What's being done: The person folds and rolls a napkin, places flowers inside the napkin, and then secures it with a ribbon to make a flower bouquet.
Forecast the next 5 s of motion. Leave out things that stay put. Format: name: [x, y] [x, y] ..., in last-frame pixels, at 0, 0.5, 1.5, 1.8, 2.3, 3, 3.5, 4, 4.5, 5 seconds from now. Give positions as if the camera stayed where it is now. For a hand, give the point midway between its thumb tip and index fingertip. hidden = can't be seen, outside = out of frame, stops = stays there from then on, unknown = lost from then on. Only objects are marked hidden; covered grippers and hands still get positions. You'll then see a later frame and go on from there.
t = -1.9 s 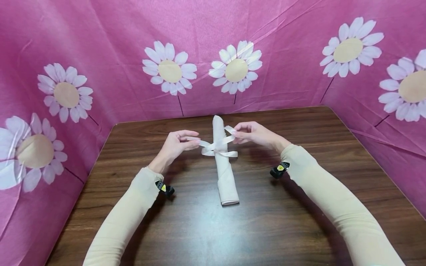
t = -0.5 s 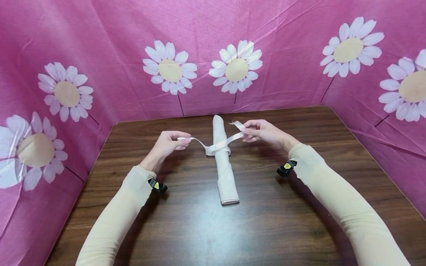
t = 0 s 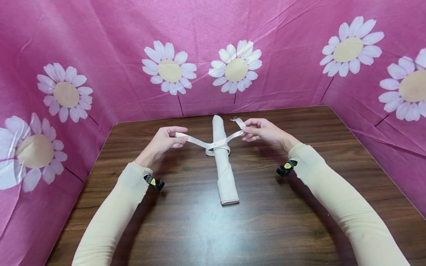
left hand: [190, 135] [191, 135] [206, 141] [210, 145] [206, 138] [217, 157] [215, 157] [208, 150] [213, 155] [214, 155]

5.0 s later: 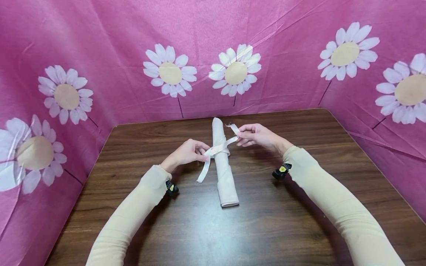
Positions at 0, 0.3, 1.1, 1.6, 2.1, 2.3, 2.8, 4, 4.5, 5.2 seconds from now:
left hand: [214, 157] [213, 157] [215, 153] [214, 154] [215, 149] [214, 146] [208, 135] [210, 138] [209, 144] [206, 153]
right hand: [242, 135] [242, 136] [243, 136] [242, 137] [241, 138] [242, 137] [245, 133] [248, 135] [253, 133] [267, 139]

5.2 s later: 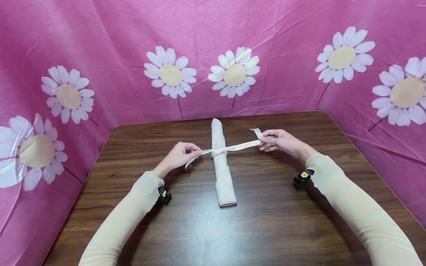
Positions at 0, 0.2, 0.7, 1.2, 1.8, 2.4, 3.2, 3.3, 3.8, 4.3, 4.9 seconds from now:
left hand: [205, 153] [202, 155] [196, 157] [194, 155] [213, 150] [219, 153] [217, 153] [217, 153] [216, 153] [212, 157] [204, 180]
right hand: [265, 140] [267, 141] [274, 142] [277, 143] [248, 142] [232, 152] [234, 153] [234, 153] [234, 153] [237, 157] [258, 171]

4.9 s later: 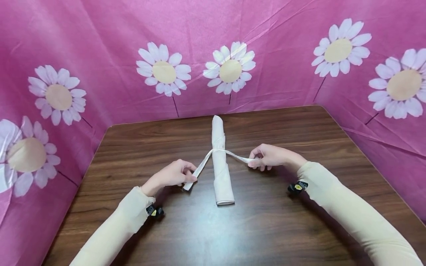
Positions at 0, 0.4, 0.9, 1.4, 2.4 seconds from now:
left hand: [201, 180] [209, 189] [213, 197] [210, 203] unknown
right hand: [255, 168] [252, 185] [247, 191] [248, 190] unknown

